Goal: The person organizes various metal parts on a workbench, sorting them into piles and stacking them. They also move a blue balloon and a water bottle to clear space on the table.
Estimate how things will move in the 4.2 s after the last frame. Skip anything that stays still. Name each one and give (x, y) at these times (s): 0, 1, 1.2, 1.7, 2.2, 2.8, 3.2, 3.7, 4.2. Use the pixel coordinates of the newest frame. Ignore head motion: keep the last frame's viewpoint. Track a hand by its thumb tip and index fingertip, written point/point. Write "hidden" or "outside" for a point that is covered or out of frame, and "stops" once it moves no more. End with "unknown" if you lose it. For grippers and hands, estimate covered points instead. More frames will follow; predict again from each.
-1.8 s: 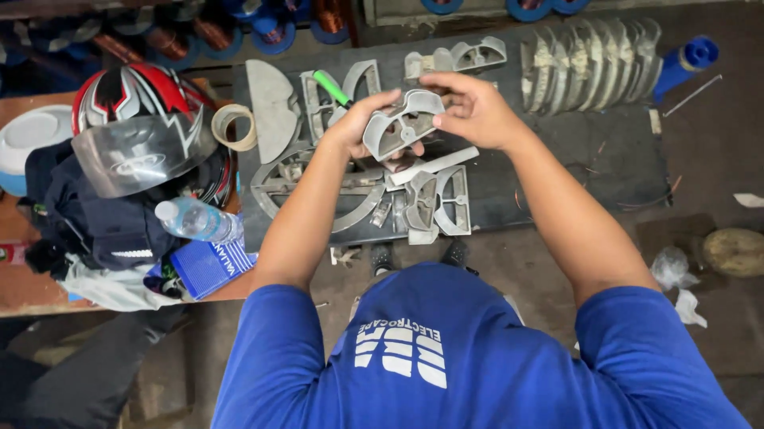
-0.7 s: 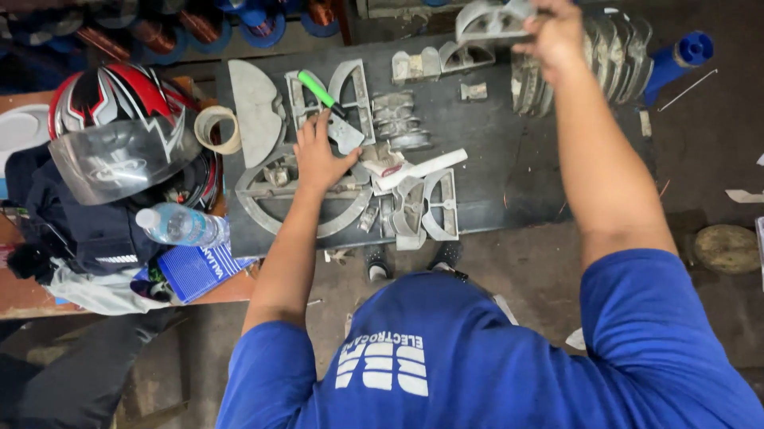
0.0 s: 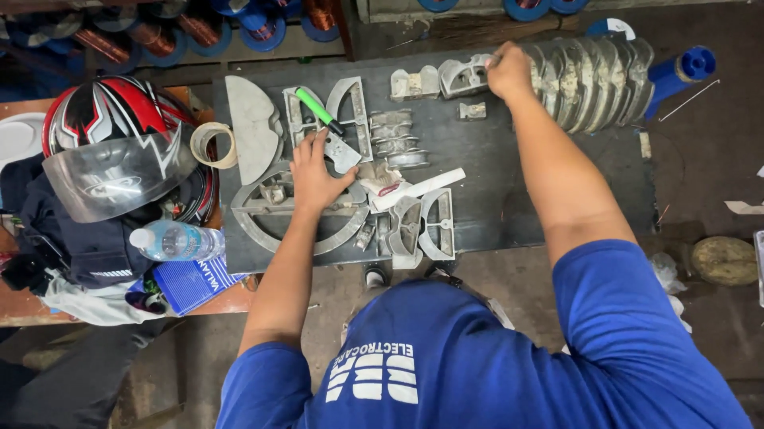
arched metal coil former: (468, 74) (474, 52) (478, 61) (474, 64) stops
stack of arched metal formers: (466, 85) (477, 73) (478, 81) (475, 85) (473, 84) (472, 83) (472, 87) stops
right hand: (489, 57)/(495, 60) (500, 70)/(495, 43) (507, 90)/(499, 59) (498, 89)/(493, 62) (510, 90)/(497, 62) (490, 85)/(500, 63) (487, 89)/(497, 61) (484, 95)/(500, 59) (468, 133)/(473, 110)

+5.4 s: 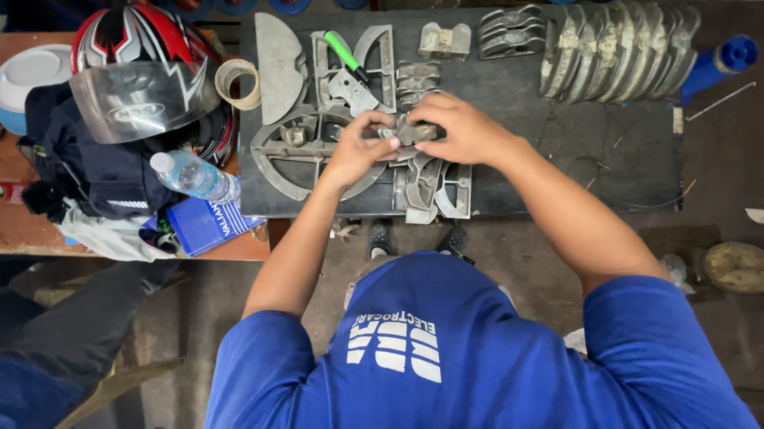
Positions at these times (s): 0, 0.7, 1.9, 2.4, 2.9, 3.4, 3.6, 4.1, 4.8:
small metal coil former: (418, 131) (417, 153) (394, 161) (465, 104) (548, 136) (566, 128) (554, 131) hidden hidden
small metal coil former: (295, 135) hidden (308, 117) (374, 117) hidden hidden hidden hidden hidden
copper wire scraps: (663, 201) (663, 201) (663, 201) (663, 201) (663, 201) (663, 201) (663, 201) (616, 159) (749, 213)
left hand: (400, 141)/(393, 119) (312, 139)/(289, 126) (321, 123)/(299, 113) (370, 102)/(383, 103) (540, 187)/(530, 142) (541, 177)/(579, 128) (534, 168)/(561, 137) (553, 157)/(571, 140) (568, 165)/(590, 130)
right hand: (418, 146)/(409, 121) (420, 171)/(409, 148) (388, 188)/(391, 143) (478, 89)/(460, 80) (543, 141)/(553, 129) (598, 129)/(627, 116) (583, 152)/(619, 134) (627, 158)/(619, 146) outside/(753, 209)

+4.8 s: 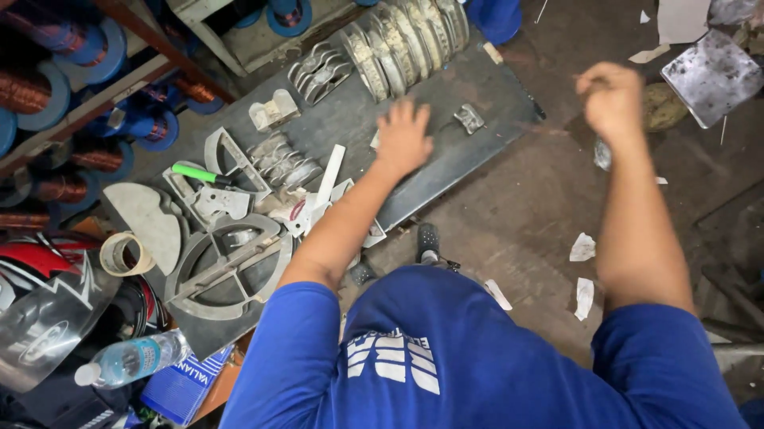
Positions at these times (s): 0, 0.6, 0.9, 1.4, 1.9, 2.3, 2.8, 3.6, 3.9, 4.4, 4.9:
copper wire scraps: (585, 89) (514, 76) (517, 80) (545, 54) (485, 52) (487, 57) (403, 65) (428, 85) (427, 78) (424, 67) (481, 71)
left hand: (431, 142)/(425, 106) (476, 129)/(472, 99) (475, 122)/(473, 114) (398, 107)/(404, 113) (501, 101)/outside (459, 88)/(451, 98) (401, 18)/(397, 26) (453, 96)/(439, 44) (416, 53)/(429, 33) (416, 65)/(411, 41) (406, 160)/(382, 114)
right hand: (591, 90)/(577, 90) (535, 97)/(521, 97) (537, 97)/(523, 100) (549, 58)/(552, 68) (490, 50)/(473, 50) (542, 26)/(559, 9) (452, 113)/(448, 68) (428, 94)/(438, 95) (452, 53)/(456, 58) (424, 7)/(436, 40) (476, 81)/(480, 44)

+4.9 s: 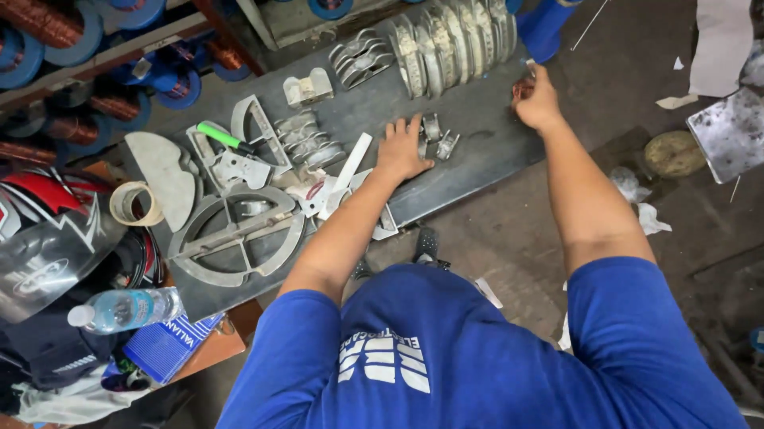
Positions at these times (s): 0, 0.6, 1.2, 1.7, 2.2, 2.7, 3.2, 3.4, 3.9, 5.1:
small metal coil former: (431, 126) (438, 131) (451, 123) (473, 112) stops
small metal coil former: hidden hidden (419, 130) (436, 112) (456, 117) (454, 118) (456, 117) stops
long white strip: (349, 169) (349, 169) (349, 169) (349, 169) (349, 169) (349, 169) (349, 169) (349, 169) (355, 167) (212, 179)
flat notched metal plate: (242, 169) (242, 169) (242, 169) (242, 169) (242, 169) (242, 169) (242, 169) (242, 169) (242, 169) (234, 187)
left hand: (434, 164)/(419, 115) (441, 146)/(437, 118) (430, 153)/(427, 108) (444, 128)/(438, 103) (452, 110)/(449, 104) (436, 175)/(431, 138) (448, 138)/(435, 109) (456, 141)/(441, 111) (349, 186)/(336, 186) (376, 265)/(352, 207)
right hand: (516, 99)/(527, 63) (465, 150)/(464, 122) (456, 141)/(454, 108) (482, 128)/(470, 98) (479, 127)/(471, 96) (477, 126)/(467, 96) (483, 125)/(470, 91) (484, 125)/(469, 89) (385, 158)/(358, 140) (271, 189)/(209, 177)

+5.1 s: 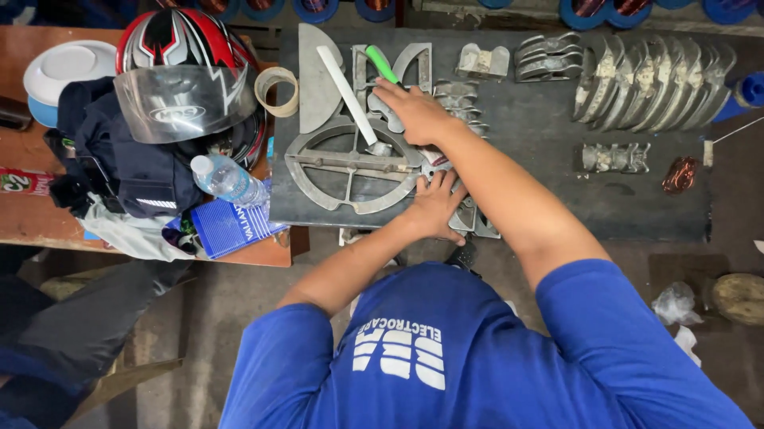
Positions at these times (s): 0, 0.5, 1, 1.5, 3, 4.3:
flat notched metal plate: (386, 110) (446, 104) (515, 113) (536, 104) (485, 48) (488, 49)
wide arched metal coil former: (483, 218) (483, 218) (483, 218) (483, 218) (483, 218) (534, 122)
left hand: (461, 247)/(468, 183) (438, 161)/(437, 151) (501, 107)/(504, 100) (486, 90)/(490, 80) (457, 69)/(455, 51) (495, 147)/(489, 110)
right hand: (420, 128)/(372, 89) (436, 136)/(450, 72) (539, 112)/(537, 111) (567, 102)/(564, 101) (514, 57)/(509, 70) (563, 123)/(571, 119)

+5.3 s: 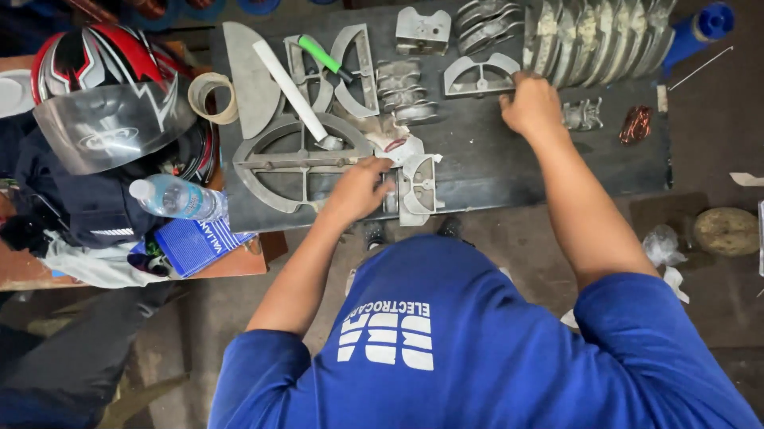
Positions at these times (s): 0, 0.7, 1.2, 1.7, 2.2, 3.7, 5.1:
wide arched metal coil former: (481, 76) (476, 76) (473, 87) (482, 125) (483, 122) (500, 111) (500, 111)
arched metal coil former: (419, 185) (428, 174) (425, 169) (425, 169) (443, 144) (491, 43) (490, 51)
flat notched metal plate: (405, 154) (405, 154) (405, 154) (405, 154) (405, 154) (405, 154) (432, 127)
left hand: (390, 182)/(392, 165) (439, 205)/(416, 151) (425, 201)/(415, 158) (418, 199)/(416, 157) (424, 177)/(438, 131) (470, 63)/outside (380, 132)/(392, 118)
right hand: (504, 97)/(516, 87) (492, 84)/(504, 59) (487, 103)/(497, 63) (492, 117)/(487, 106) (480, 123)/(466, 102) (503, 53)/(516, 34) (457, 123)/(455, 115)

